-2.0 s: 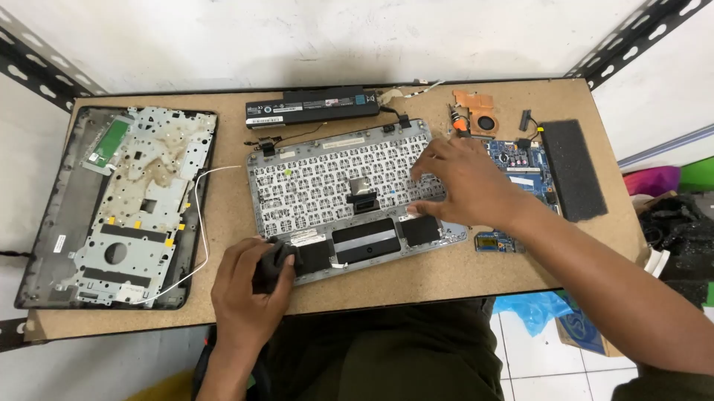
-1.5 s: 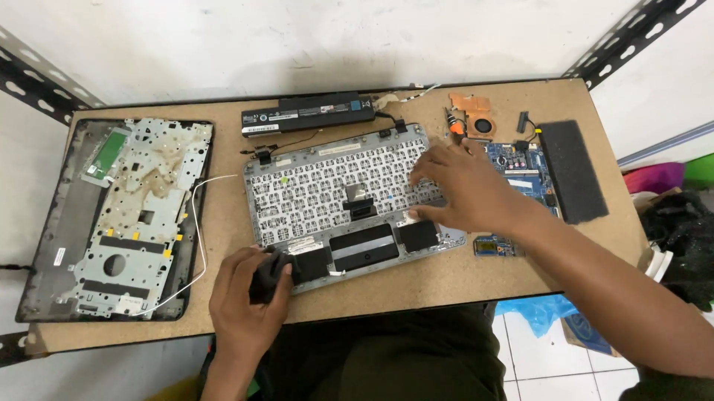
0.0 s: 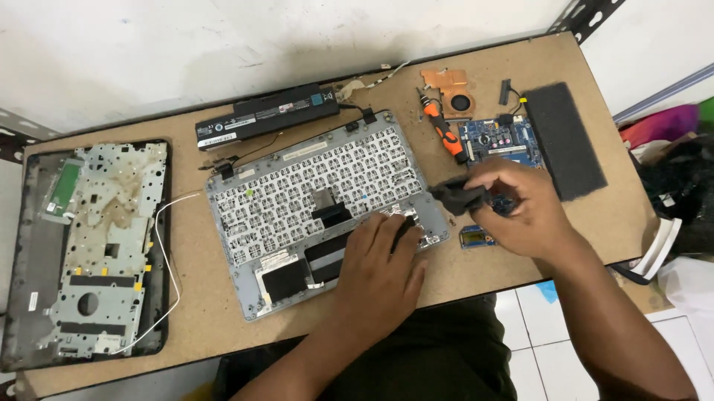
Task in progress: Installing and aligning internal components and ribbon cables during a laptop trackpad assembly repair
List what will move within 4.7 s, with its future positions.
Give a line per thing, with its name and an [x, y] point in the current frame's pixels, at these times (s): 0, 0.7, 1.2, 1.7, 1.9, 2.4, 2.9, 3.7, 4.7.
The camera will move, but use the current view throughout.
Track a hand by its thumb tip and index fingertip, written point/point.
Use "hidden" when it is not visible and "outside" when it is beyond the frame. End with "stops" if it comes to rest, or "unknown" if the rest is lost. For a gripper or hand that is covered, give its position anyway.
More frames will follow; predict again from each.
black foam sponge: [463, 197] [448, 223] [427, 216] [420, 202] [421, 192] [439, 126] [387, 133] [387, 126] [368, 124]
left hand: [423, 261]/[420, 232] [419, 256]/[418, 235] [408, 262]/[419, 238] [407, 268]/[407, 254] [412, 268]/[411, 254] [437, 269]/[430, 249] [431, 270]/[426, 254] [425, 266]/[423, 272] [419, 268]/[418, 266]
right hand: [474, 198]/[467, 193] [449, 226]/[446, 227] [433, 218]/[430, 220] [429, 209]/[417, 200] [435, 201]/[417, 180] [451, 125]/[424, 130] [375, 146]/[372, 142] [377, 138]/[372, 125] [366, 140]/[363, 114]

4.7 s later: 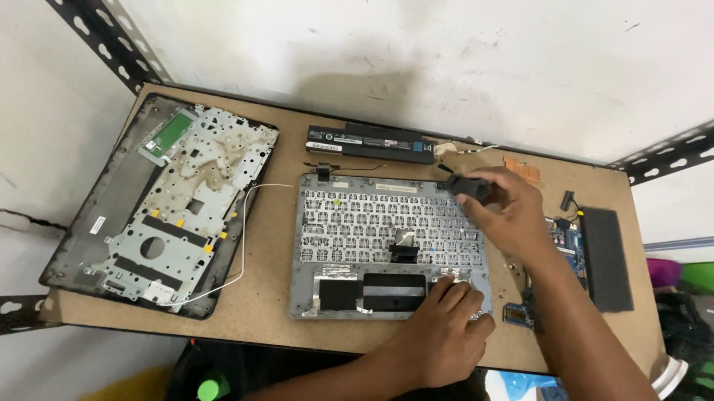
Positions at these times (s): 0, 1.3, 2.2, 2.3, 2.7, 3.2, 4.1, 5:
black foam sponge: [469, 188] [436, 187] [502, 227] [505, 234] [504, 257] [519, 254] [494, 295] [486, 327]
left hand: [480, 327]/[479, 325] [474, 331]/[474, 325] [481, 336]/[484, 320] [480, 338]/[485, 319] [485, 335]/[487, 321] [485, 337]/[488, 321] [347, 290]/[341, 283] [351, 298]/[344, 286]
right hand: [462, 200]/[465, 178] [429, 197]/[433, 180] [496, 237]/[498, 206] [498, 245]/[499, 222] [489, 262]/[502, 262] [505, 257]/[517, 255] [486, 305]/[497, 298] [472, 328]/[483, 316]

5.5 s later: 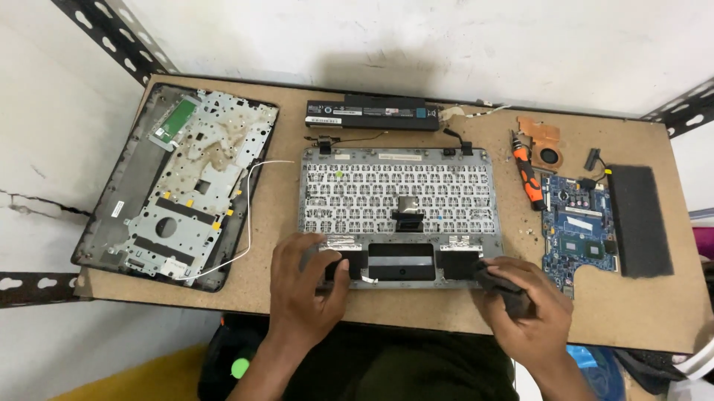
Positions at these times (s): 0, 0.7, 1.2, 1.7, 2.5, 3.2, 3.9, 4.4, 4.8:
black foam sponge: [503, 290] [517, 269] [510, 264] [512, 273] [529, 274] [516, 271] [385, 272] [336, 221] [354, 202]
left hand: [344, 263]/[338, 258] [343, 264]/[337, 259] [343, 265]/[335, 259] [343, 265]/[338, 261] [342, 265]/[338, 261] [329, 271]/[325, 266] [380, 295]/[382, 255] [341, 231]/[336, 204] [358, 206]/[367, 186]
right hand: [483, 287]/[491, 272] [516, 271]/[509, 251] [508, 266]/[502, 249] [510, 275]/[501, 259] [526, 275]/[517, 256] [511, 277]/[503, 253] [386, 281]/[386, 248] [424, 234]/[420, 210] [417, 227]/[412, 222]

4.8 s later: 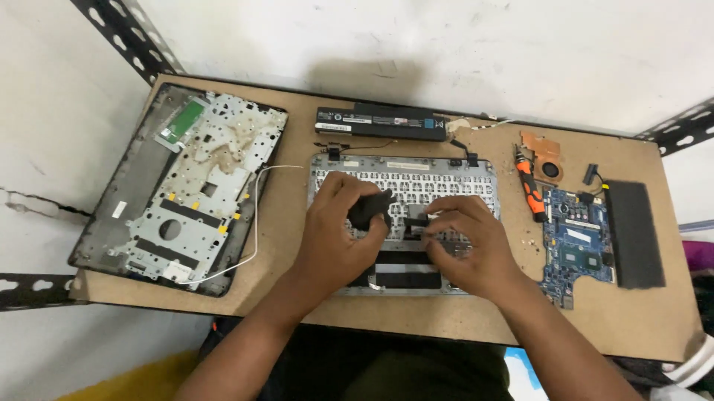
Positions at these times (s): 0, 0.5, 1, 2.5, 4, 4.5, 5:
black foam sponge: [369, 208] [393, 209] [394, 212] [390, 193] [404, 198] [411, 195] [414, 206]
left hand: [373, 213]/[383, 193] [398, 205]/[410, 189] [394, 206]/[411, 195] [391, 194]/[405, 171] [400, 191]/[364, 158] [406, 194]/[408, 189] [420, 208]/[415, 195]
right hand: [428, 235]/[423, 230] [428, 221]/[423, 215] [418, 215]/[415, 213] [423, 212]/[428, 214] [425, 204]/[429, 192] [423, 204]/[426, 199] [426, 204]/[429, 204]

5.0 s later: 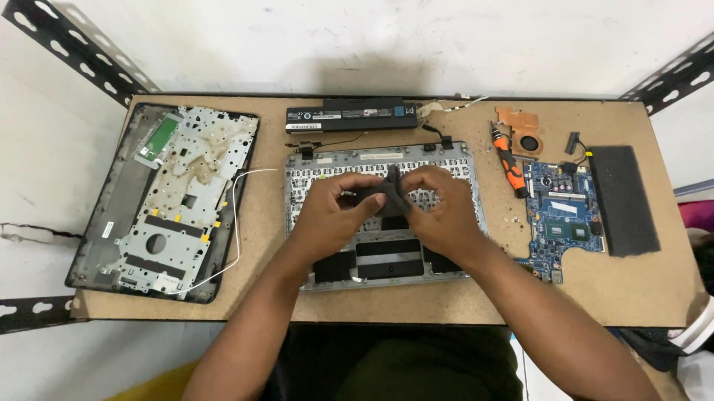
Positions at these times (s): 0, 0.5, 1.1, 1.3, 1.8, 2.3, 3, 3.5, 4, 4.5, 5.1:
black foam sponge: [383, 195] [378, 196] [360, 172] [358, 166] [379, 185] [376, 185] [377, 176] [383, 190] [378, 196] [372, 194] [368, 197]
black keyboard ribbon cable: [394, 221] [393, 220] [385, 195] [386, 197] [391, 210] [385, 206] [388, 201] [393, 215] stops
left hand: [386, 196]/[384, 184] [374, 191]/[381, 189] [350, 175]/[358, 173] [346, 168]/[353, 160] [380, 184]/[379, 171] [377, 183]/[372, 171] [374, 180]/[368, 159] [374, 183]/[378, 183] [394, 211]/[385, 183] [381, 196]/[384, 185] [380, 196]/[384, 186]

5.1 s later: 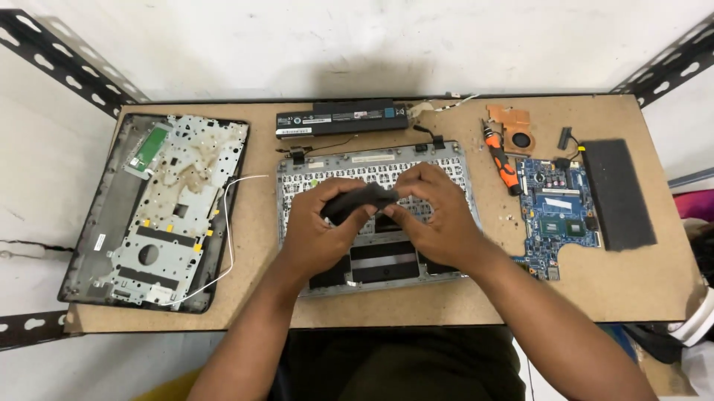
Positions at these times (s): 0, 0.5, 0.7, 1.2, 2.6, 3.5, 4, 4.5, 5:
black foam sponge: [359, 202] [362, 201] [354, 195] [340, 180] [371, 188] [374, 197] [373, 203] [374, 194] [380, 187]
black keyboard ribbon cable: [385, 222] [386, 222] [387, 220] [379, 203] [386, 219] [388, 226] stops
left hand: [371, 201]/[375, 190] [374, 201]/[376, 191] [369, 197]/[368, 188] [348, 180]/[340, 172] [375, 204]/[374, 166] [373, 203]/[373, 173] [384, 214]/[364, 163] [389, 216]/[363, 165] [392, 214]/[376, 186]
right hand: [387, 202]/[387, 202] [390, 202]/[388, 204] [393, 200]/[391, 201] [390, 207]/[388, 206] [393, 199]/[393, 199] [387, 207]/[389, 166] [389, 207]/[387, 193] [391, 203]/[396, 187] [397, 198]/[402, 182]

